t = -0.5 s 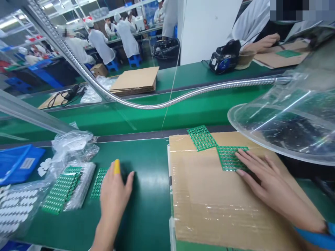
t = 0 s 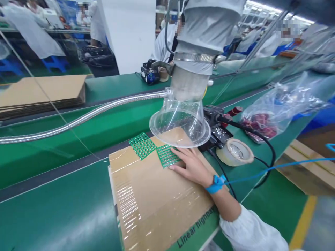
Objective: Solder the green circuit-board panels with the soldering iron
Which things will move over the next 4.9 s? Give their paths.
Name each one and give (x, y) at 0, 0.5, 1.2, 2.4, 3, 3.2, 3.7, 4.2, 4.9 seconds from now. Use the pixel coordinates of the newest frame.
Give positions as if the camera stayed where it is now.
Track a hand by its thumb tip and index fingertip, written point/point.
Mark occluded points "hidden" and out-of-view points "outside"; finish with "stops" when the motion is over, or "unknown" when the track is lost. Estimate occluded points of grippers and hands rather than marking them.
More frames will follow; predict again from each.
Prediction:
green circuit-board panel: (142, 146) (142, 146) (142, 146) (142, 146) (144, 142) (133, 146) (114, 161) stops
green circuit-board panel: (168, 155) (172, 155) (174, 155) (175, 157) (178, 156) (178, 155) (179, 156) (179, 150) (179, 150)
green circuit-board panel: hidden hidden (153, 165) (155, 163) (157, 166) (155, 165) (156, 163) (157, 158) (156, 159)
thin silver solder wire: (81, 142) (81, 142) (81, 142) (81, 142) (81, 142) (81, 142) (81, 142) (81, 142) (67, 169)
right hand: (170, 165)/(169, 148) (181, 161)/(175, 150) (182, 162)/(178, 153) (183, 161)/(179, 154) (171, 173)/(166, 161) (169, 175)/(164, 165) (171, 170)/(167, 159) (173, 164)/(169, 154) (162, 182)/(154, 178)

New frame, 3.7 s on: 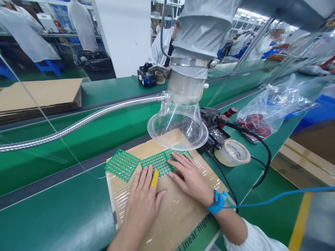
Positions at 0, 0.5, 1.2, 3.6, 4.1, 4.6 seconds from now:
thin silver solder wire: (73, 155) (73, 155) (62, 176) (61, 190) (140, 209) (176, 185)
left hand: (163, 188)/(154, 185) (149, 183)/(144, 183) (79, 199)/(82, 206) (98, 183)/(85, 160) unknown
right hand: (170, 173)/(166, 162) (172, 166)/(168, 156) (162, 185)/(154, 181) unknown

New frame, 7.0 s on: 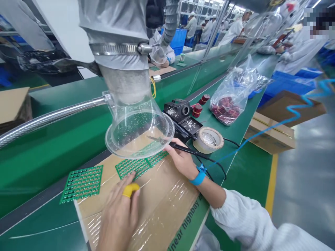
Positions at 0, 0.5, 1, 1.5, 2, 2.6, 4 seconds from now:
green circuit-board panel: (155, 153) (158, 162) (155, 172) (155, 172) (155, 171) (152, 174) (152, 174)
green circuit-board panel: (132, 167) (124, 165) (139, 152) (140, 151) (140, 153) stops
black soldering iron: (175, 146) (176, 158) (175, 163) (177, 162) (175, 159) (188, 154) (184, 157)
thin silver solder wire: (139, 188) (83, 224) (87, 209) (85, 209) (93, 204) (139, 178) (142, 179)
left hand: (137, 192)/(137, 185) (129, 188)/(126, 174) (143, 173)/(143, 168) (143, 173)/(144, 167) (145, 178)/(149, 172) (135, 185)/(135, 182) (136, 188)/(137, 185)
right hand: (166, 145)/(163, 140) (168, 155)/(164, 146) (172, 161)/(169, 151) (174, 159)/(171, 149) (172, 157)/(169, 148) (183, 150)/(182, 149) (174, 154)/(175, 155)

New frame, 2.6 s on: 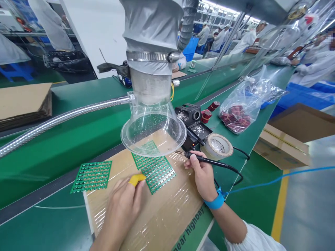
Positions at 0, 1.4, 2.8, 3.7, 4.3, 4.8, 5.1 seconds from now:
black soldering iron: (198, 158) (193, 161) (189, 163) stops
thin silver solder wire: (147, 176) (149, 178) (148, 179) (145, 181) (146, 179) (146, 179) (140, 181)
left hand: (142, 183)/(143, 180) (142, 186)/(143, 184) (141, 187)/(141, 190) (138, 190)/(139, 191) (139, 189)/(139, 190) (139, 188)/(139, 191) (134, 191)/(135, 190)
right hand: (192, 154)/(191, 152) (182, 157)/(183, 158) (179, 159)/(179, 159) stops

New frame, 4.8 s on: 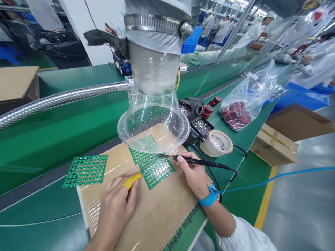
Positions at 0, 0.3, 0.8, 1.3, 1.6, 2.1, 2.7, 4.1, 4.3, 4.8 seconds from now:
black soldering iron: (187, 160) (188, 160) (184, 162) (184, 162) (183, 162) (183, 163) (182, 163) (178, 166) stops
thin silver solder wire: (143, 174) (137, 176) (142, 175) (143, 174) (143, 173) (139, 176) (139, 174) (138, 175) stops
right hand: (179, 155)/(178, 156) (178, 156)/(178, 156) (173, 158)/(173, 157) (174, 159)/(174, 158) (172, 160)/(173, 159) (172, 160)/(172, 159) (172, 160)/(171, 159) (168, 163)/(168, 161) stops

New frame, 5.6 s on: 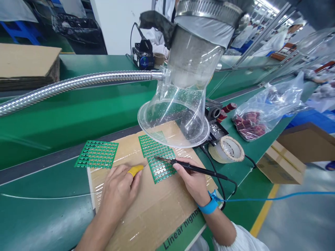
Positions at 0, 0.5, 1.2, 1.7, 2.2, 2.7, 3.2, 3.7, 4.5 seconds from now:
left hand: (140, 172)/(138, 175) (139, 172)/(140, 172) (138, 172)/(138, 173) (138, 171)/(138, 172) (139, 170)/(138, 172) (141, 173)/(134, 182) (140, 173)/(134, 181) (139, 171)/(133, 182) (137, 174)/(131, 186)
right hand: (175, 163)/(175, 159) (173, 164)/(173, 160) (172, 167)/(172, 161) (171, 167)/(171, 161) (169, 168)/(170, 161) (175, 165)/(174, 162) (174, 165)/(173, 162) (172, 166)/(172, 163) (175, 167)/(175, 163)

